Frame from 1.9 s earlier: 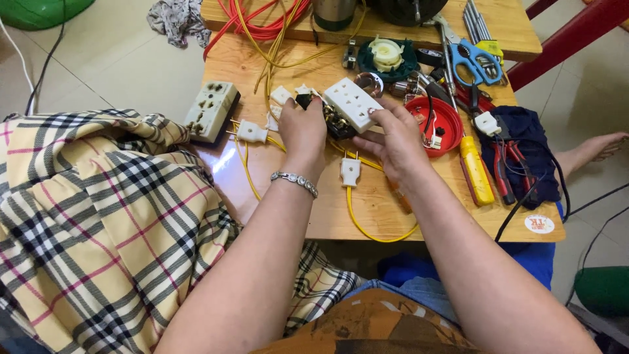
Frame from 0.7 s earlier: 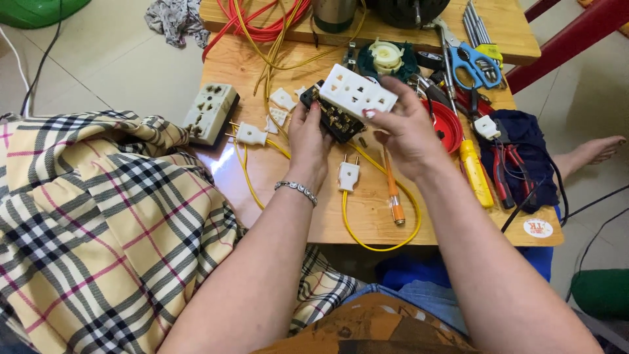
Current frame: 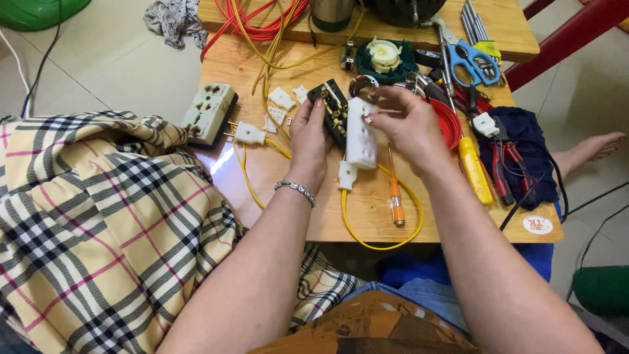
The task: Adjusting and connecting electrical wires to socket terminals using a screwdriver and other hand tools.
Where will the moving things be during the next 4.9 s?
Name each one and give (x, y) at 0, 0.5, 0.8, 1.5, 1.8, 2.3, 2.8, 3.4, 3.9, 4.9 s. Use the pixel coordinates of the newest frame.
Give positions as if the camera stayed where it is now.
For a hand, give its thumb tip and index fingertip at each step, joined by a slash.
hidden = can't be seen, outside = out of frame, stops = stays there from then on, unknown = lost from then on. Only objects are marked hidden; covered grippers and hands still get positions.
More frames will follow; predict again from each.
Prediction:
white socket cover: (361, 133) (361, 131) (357, 93) (346, 108) (346, 108) (345, 107) (344, 107) (343, 105) (343, 108) (341, 102)
left hand: (319, 100)/(318, 92) (317, 101)/(315, 94) (323, 98)/(319, 88) (321, 100)/(321, 89) (320, 100)/(322, 89) (319, 94)/(324, 88) (318, 95)/(323, 89) (318, 92)/(325, 87) (317, 91)/(325, 87) (330, 92)/(319, 86)
right hand: (365, 121)/(378, 91) (348, 138)/(379, 112) (350, 121)/(375, 79) (340, 130)/(362, 92) (337, 128)/(361, 94) (338, 129)/(360, 89) (338, 128)/(360, 91) (339, 127)/(359, 87) (338, 130)/(358, 89) (341, 129)/(363, 79)

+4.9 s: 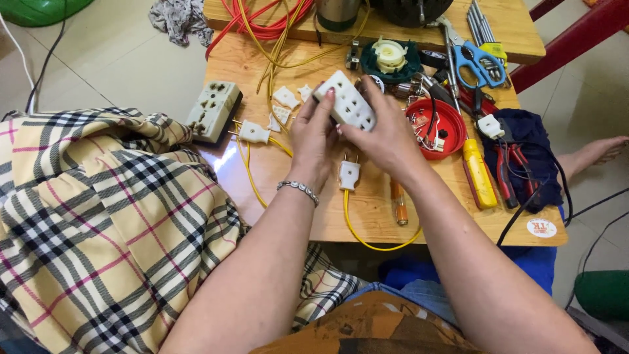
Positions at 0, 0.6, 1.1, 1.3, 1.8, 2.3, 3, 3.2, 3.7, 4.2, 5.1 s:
white socket cover: (345, 101) (344, 101) (343, 102) (343, 105) (343, 106) (365, 92) (350, 102) (345, 102) (312, 92) (317, 94) (350, 111)
black socket base: hidden (340, 117) (340, 118) hidden hidden hidden hidden hidden (314, 107) hidden hidden
left hand: (334, 91)/(323, 85) (319, 86)/(311, 86) (333, 88)/(318, 86) (334, 89)/(314, 82) (336, 95)/(316, 80) (359, 92)/(342, 86) (345, 87)/(330, 88) (339, 88)/(326, 88) (299, 76)/(300, 80) (315, 79)/(299, 80) (360, 109)/(334, 83)
right hand: (345, 129)/(367, 79) (366, 105)/(369, 111) (359, 109)/(366, 114) (357, 117)/(363, 115) (363, 115)/(363, 114) (382, 104)/(375, 110) (364, 113)/(366, 116) (365, 114)/(369, 120) (377, 130)/(374, 124) (377, 130)/(376, 126) (391, 103)/(389, 98)

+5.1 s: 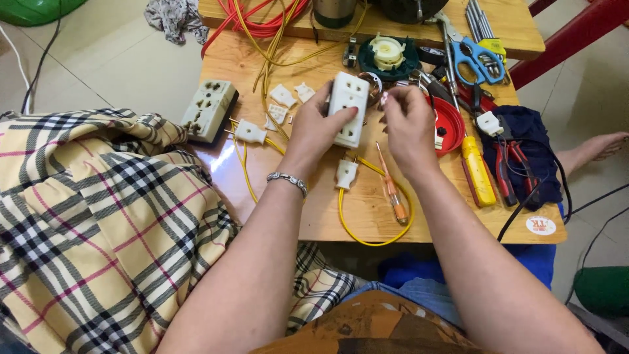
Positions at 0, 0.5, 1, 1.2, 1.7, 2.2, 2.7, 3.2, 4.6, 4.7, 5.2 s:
white socket cover: (348, 109) (361, 126) (360, 124) (360, 122) (357, 118) (357, 118) (325, 97) (332, 102) (335, 101) (336, 101) (342, 101)
black socket base: hidden hidden hidden hidden hidden hidden (308, 99) (316, 102) (319, 100) (320, 100) (324, 98)
orange tester screwdriver: (391, 187) (391, 187) (391, 187) (391, 187) (391, 187) (391, 187) (391, 187) (391, 187) (361, 117) (362, 115) (369, 117)
left hand: (358, 108)/(332, 82) (381, 124)/(356, 107) (382, 121)/(357, 105) (379, 120)/(353, 103) (371, 117)/(342, 97) (371, 121)/(344, 97) (336, 99)/(303, 77) (344, 105)/(311, 76) (347, 107)/(322, 80) (346, 107)/(321, 79) (348, 108)/(328, 79)
right hand: (389, 101)/(387, 96) (378, 103)/(377, 100) (375, 104)/(376, 102) (373, 108)/(374, 103) (381, 100)/(390, 91) (371, 104)/(382, 98) (386, 128)/(384, 124) (366, 162)/(370, 165) (364, 120)/(357, 108) (364, 121)/(357, 108) (378, 117)/(366, 112)

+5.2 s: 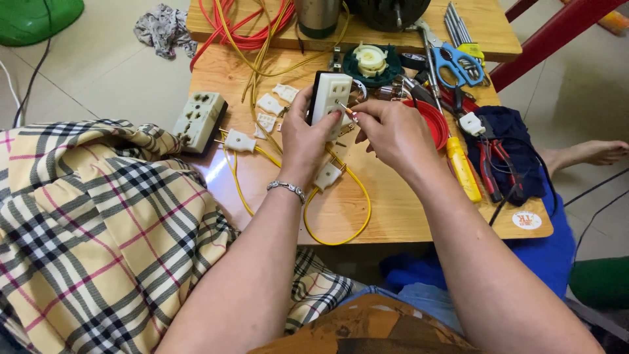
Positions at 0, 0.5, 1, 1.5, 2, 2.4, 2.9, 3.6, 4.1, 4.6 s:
orange tester screwdriver: (357, 118) (363, 128) (364, 128) (364, 133) (368, 133) (372, 134) (375, 125) (372, 124) (366, 129) (369, 130)
left hand: (337, 111)/(318, 84) (343, 117)/(325, 87) (342, 116)/(323, 87) (340, 121)/(319, 91) (346, 122)/(327, 93) (347, 122)/(325, 93) (345, 121)/(323, 98) (343, 118)/(317, 95) (338, 116)/(316, 90) (337, 121)/(319, 92)
right hand: (366, 119)/(355, 114) (363, 136)/(356, 122) (368, 131)/(362, 127) (360, 140)/(356, 125) (372, 135)/(361, 123) (374, 144)/(365, 127) (377, 127)/(371, 125) (365, 132)/(366, 118) (371, 129)/(365, 126) (375, 131)/(366, 125)

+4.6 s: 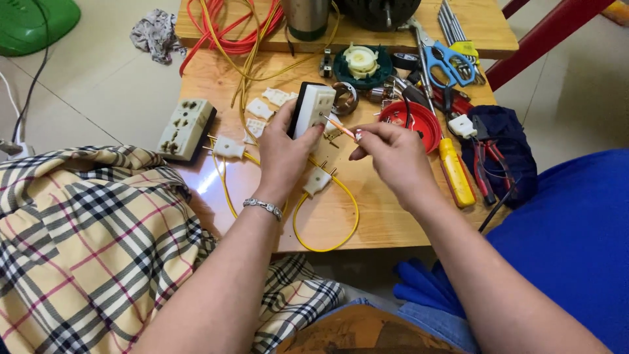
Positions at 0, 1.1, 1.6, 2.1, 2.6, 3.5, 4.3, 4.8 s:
orange tester screwdriver: (356, 137) (355, 145) (350, 146) (352, 149) (353, 142) (352, 143) (352, 149) (358, 152)
right hand: (363, 137)/(355, 130) (352, 148)/(344, 136) (346, 142)/(344, 139) (350, 140)/(342, 145) (350, 146)/(346, 133) (352, 143)/(345, 140) (349, 144)/(344, 140) (357, 139)/(346, 145)

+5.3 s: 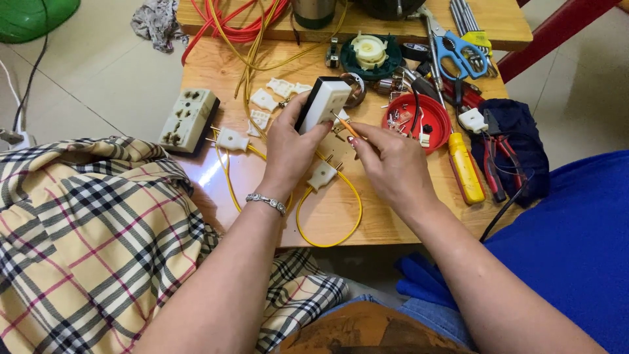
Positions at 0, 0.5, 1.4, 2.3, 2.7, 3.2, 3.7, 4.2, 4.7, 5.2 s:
white socket cover: (325, 107) (327, 107) (331, 108) (332, 111) (316, 103) (300, 90) (311, 89) (321, 97) (341, 111) (344, 115)
black socket base: (309, 103) (311, 103) (314, 104) (316, 106) (298, 101) (284, 98) (297, 102) (311, 106) (325, 109) (328, 112)
orange tester screwdriver: (359, 139) (359, 140) (359, 140) (367, 159) (370, 130) (367, 139) (364, 147) (361, 156) stops
left hand: (333, 123)/(320, 91) (335, 124)/(321, 92) (336, 126)/(325, 94) (337, 128)/(329, 95) (328, 116)/(304, 86) (319, 108)/(285, 78) (321, 110)/(294, 82) (326, 115)/(304, 85) (347, 137)/(324, 94) (346, 141)/(328, 98)
right hand: (356, 143)/(347, 129) (351, 149)/(355, 135) (359, 147)/(351, 130) (357, 137)/(349, 139) (363, 136)/(360, 131) (352, 146)/(354, 137) (350, 145)/(353, 139) (366, 138)/(368, 122) (356, 133)/(358, 122) (356, 136)/(351, 129)

